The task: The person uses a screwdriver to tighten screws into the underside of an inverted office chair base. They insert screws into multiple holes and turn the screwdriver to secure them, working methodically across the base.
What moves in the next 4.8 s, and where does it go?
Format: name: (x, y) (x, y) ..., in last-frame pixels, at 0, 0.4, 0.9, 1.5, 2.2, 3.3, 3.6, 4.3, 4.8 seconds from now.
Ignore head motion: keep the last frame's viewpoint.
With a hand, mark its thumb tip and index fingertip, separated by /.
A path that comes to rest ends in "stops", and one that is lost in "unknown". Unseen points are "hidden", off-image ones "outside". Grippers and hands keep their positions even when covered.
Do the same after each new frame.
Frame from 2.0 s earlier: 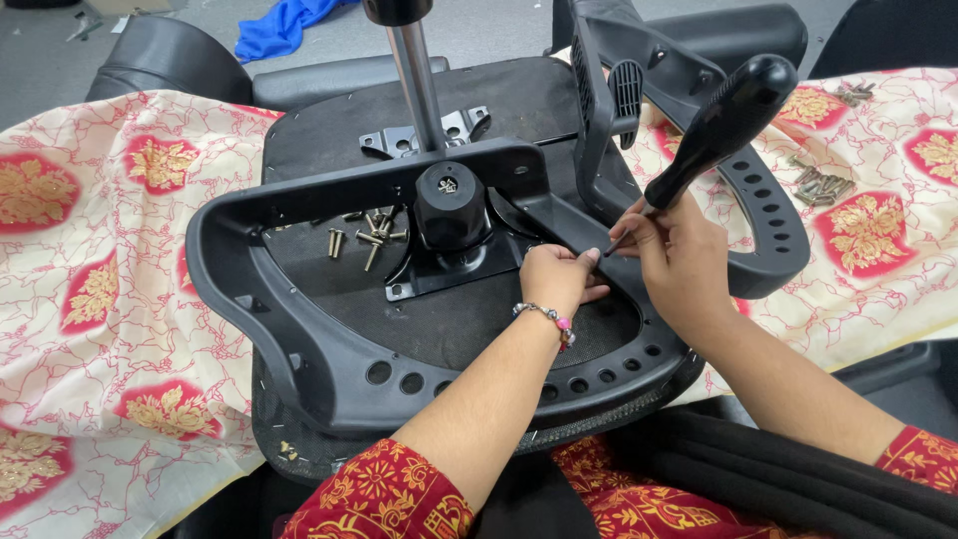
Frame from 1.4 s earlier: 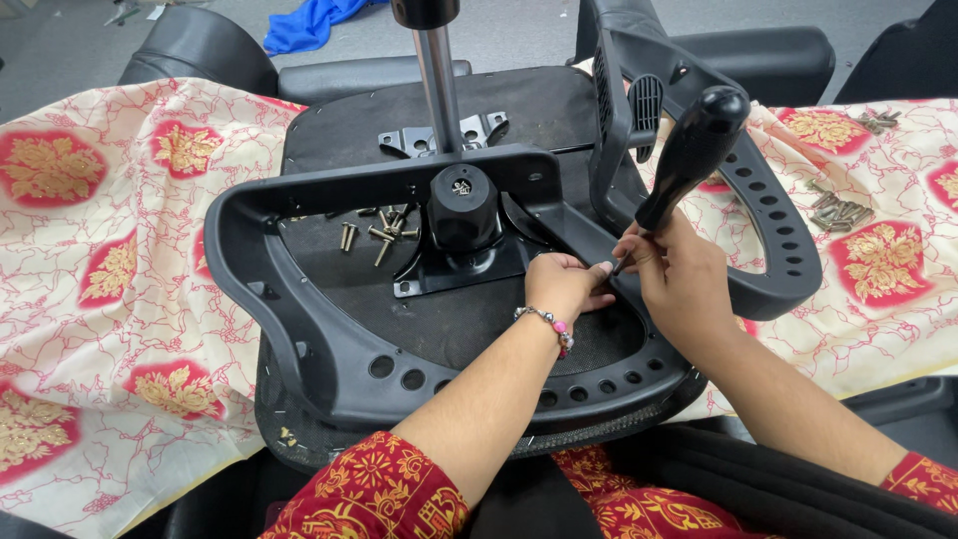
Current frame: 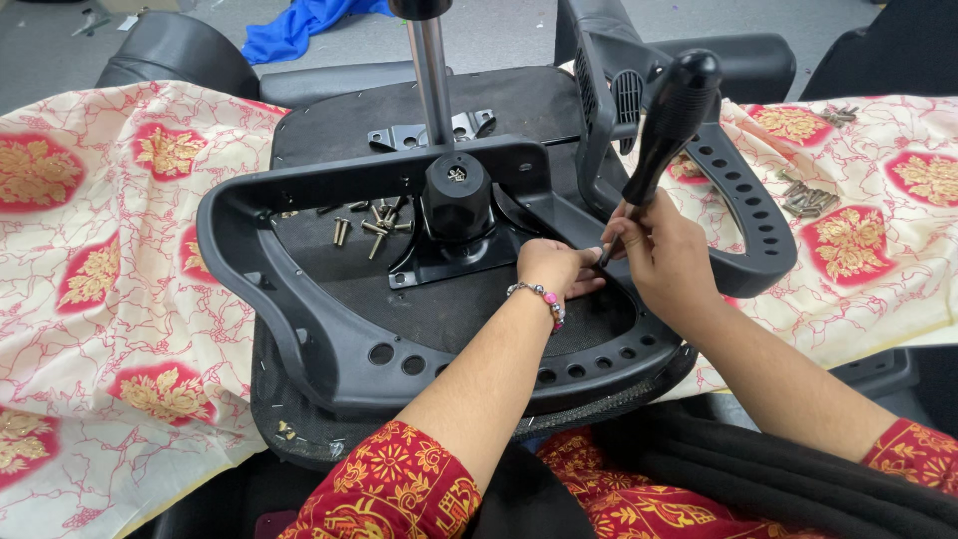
black-handled screwdriver: (660, 144) (682, 165) (682, 167) (673, 171) (664, 165) (651, 154) (650, 142) (661, 152) (640, 158)
left hand: (596, 250)/(589, 259) (599, 251)/(586, 259) (601, 252)/(587, 262) (601, 252)/(588, 265) (604, 251)/(595, 263) (587, 230)/(585, 248) (585, 231)/(586, 245) (583, 237)/(584, 252) (584, 240)/(582, 252)
right hand: (620, 216)/(625, 216) (624, 215)/(630, 211) (625, 222)/(625, 217) (616, 222)/(621, 218) (612, 223)/(615, 217) (604, 219)/(607, 214) (589, 216)/(610, 210) (604, 220)/(595, 219) (601, 227)/(603, 223)

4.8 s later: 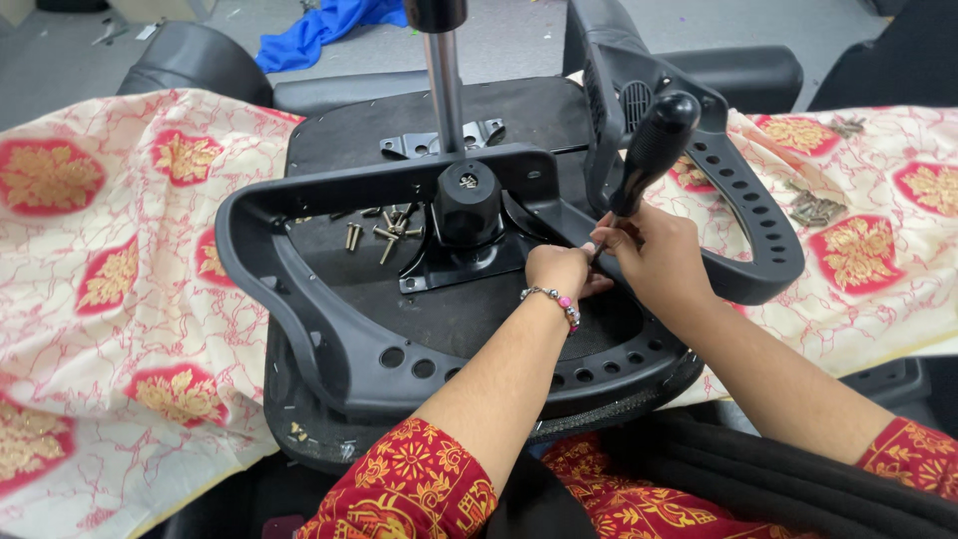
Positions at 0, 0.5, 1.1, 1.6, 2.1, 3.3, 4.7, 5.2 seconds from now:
black-handled screwdriver: (645, 162) (637, 165) (623, 156) (639, 158) (651, 150) (648, 164) (662, 169) (653, 133)
right hand: (607, 231)/(608, 227) (596, 231)/(632, 190) (605, 210)/(602, 181) (609, 212)/(618, 183) (621, 206)/(633, 180) (595, 198)/(613, 172) (608, 185)/(621, 205) (629, 171)/(611, 158)

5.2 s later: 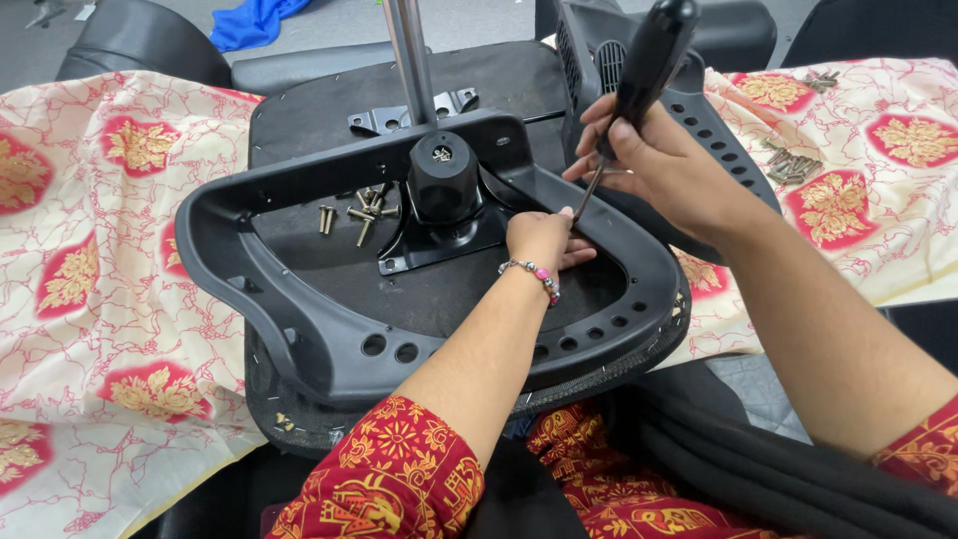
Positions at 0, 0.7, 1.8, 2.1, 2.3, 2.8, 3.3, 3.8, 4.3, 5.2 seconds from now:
black-handled screwdriver: (635, 93) (645, 129) (625, 121) (642, 107) (631, 93) (606, 98) (620, 108) (630, 94) (601, 105) (625, 104)
right hand: (610, 135)/(591, 122) (585, 151)/(612, 150) (589, 168)/(592, 157) (593, 138)/(604, 142) (586, 131)/(595, 130) (597, 147)/(573, 145) (594, 154)/(596, 141) (581, 141)/(579, 136) (568, 192)/(550, 179) (570, 106)/(575, 131)

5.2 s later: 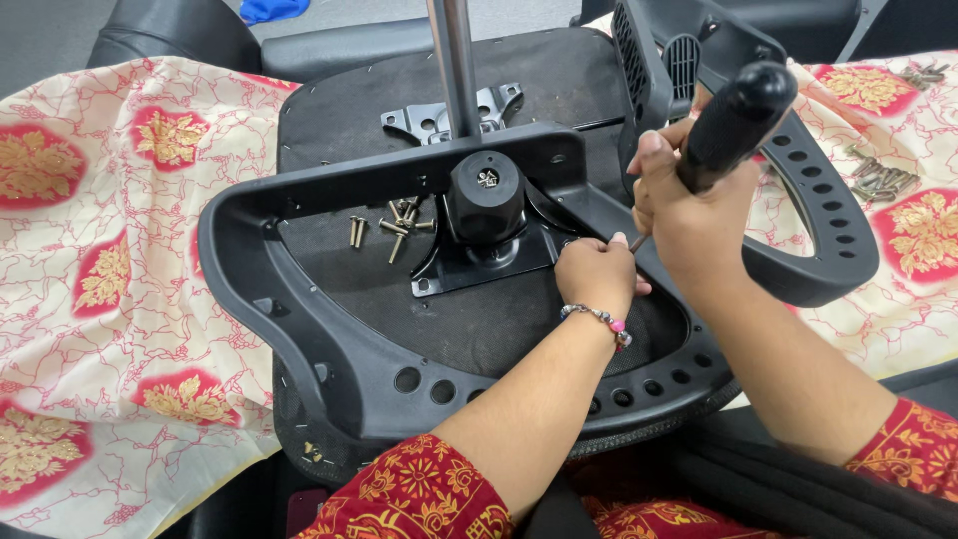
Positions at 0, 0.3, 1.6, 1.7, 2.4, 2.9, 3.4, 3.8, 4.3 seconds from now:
black-handled screwdriver: (713, 147) (653, 180) (720, 143) (692, 141) (645, 139) (697, 138) (689, 168) (711, 153) (640, 172)
right hand: (644, 143)/(645, 170) (599, 223)/(604, 198) (654, 180)/(668, 175) (661, 183)/(653, 158) (641, 198)/(624, 178) (666, 183)/(661, 159) (636, 193)/(671, 192) (647, 187)/(657, 167) (641, 208)/(614, 204)

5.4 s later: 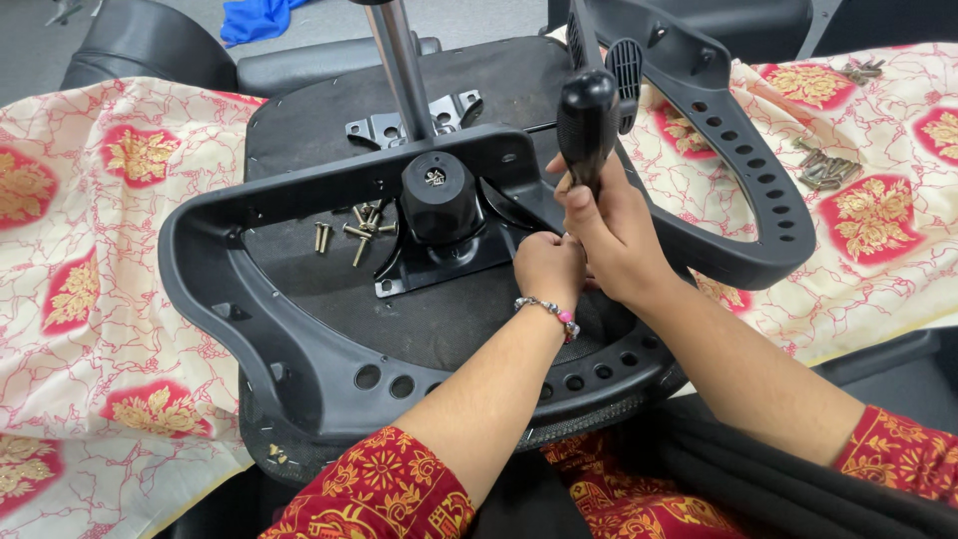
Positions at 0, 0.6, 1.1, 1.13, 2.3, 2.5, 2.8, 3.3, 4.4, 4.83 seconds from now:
black-handled screwdriver: (585, 147) (583, 139) (623, 130) (622, 124) (604, 114) (629, 110) (645, 114) (584, 179) (716, 160) (731, 182)
right hand: (572, 187)/(558, 171) (583, 175)/(564, 180) (585, 162)/(591, 175) (582, 161)/(588, 173) (548, 140)/(540, 151) (577, 119)/(572, 137) (588, 122)/(591, 148) (556, 248)/(580, 227) (662, 129)/(663, 180) (656, 220)/(663, 194)

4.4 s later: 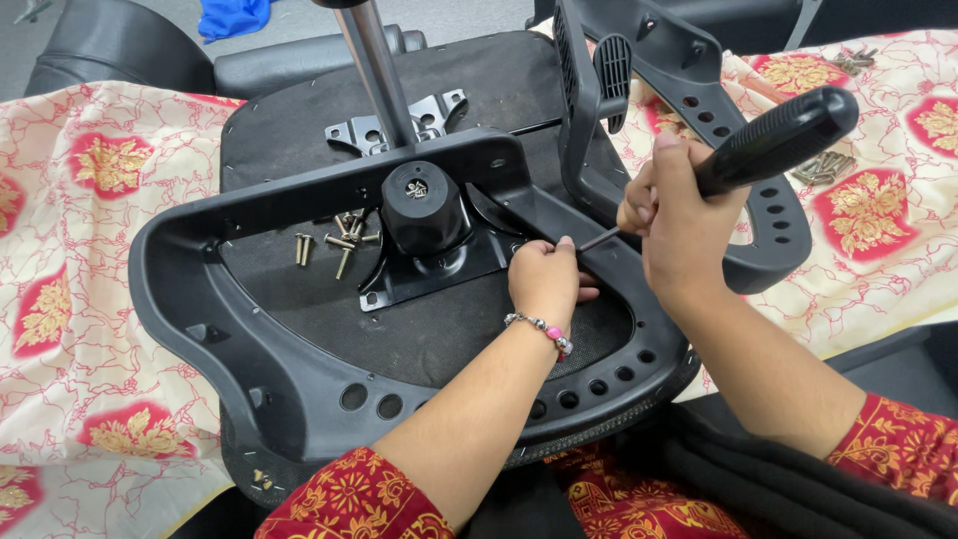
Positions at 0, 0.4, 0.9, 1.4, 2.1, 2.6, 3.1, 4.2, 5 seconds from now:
black-handled screwdriver: (726, 168) (745, 196) (690, 167) (605, 130) (614, 145) (633, 127) (641, 126) (603, 136) (635, 140)
right hand: (667, 134)/(668, 189) (663, 236)/(670, 207) (621, 214)/(635, 183) (579, 196)/(565, 187) (567, 178)/(588, 182) (577, 188)/(580, 139) (611, 197)/(592, 174) (589, 189)/(555, 176) (581, 188)/(592, 177)

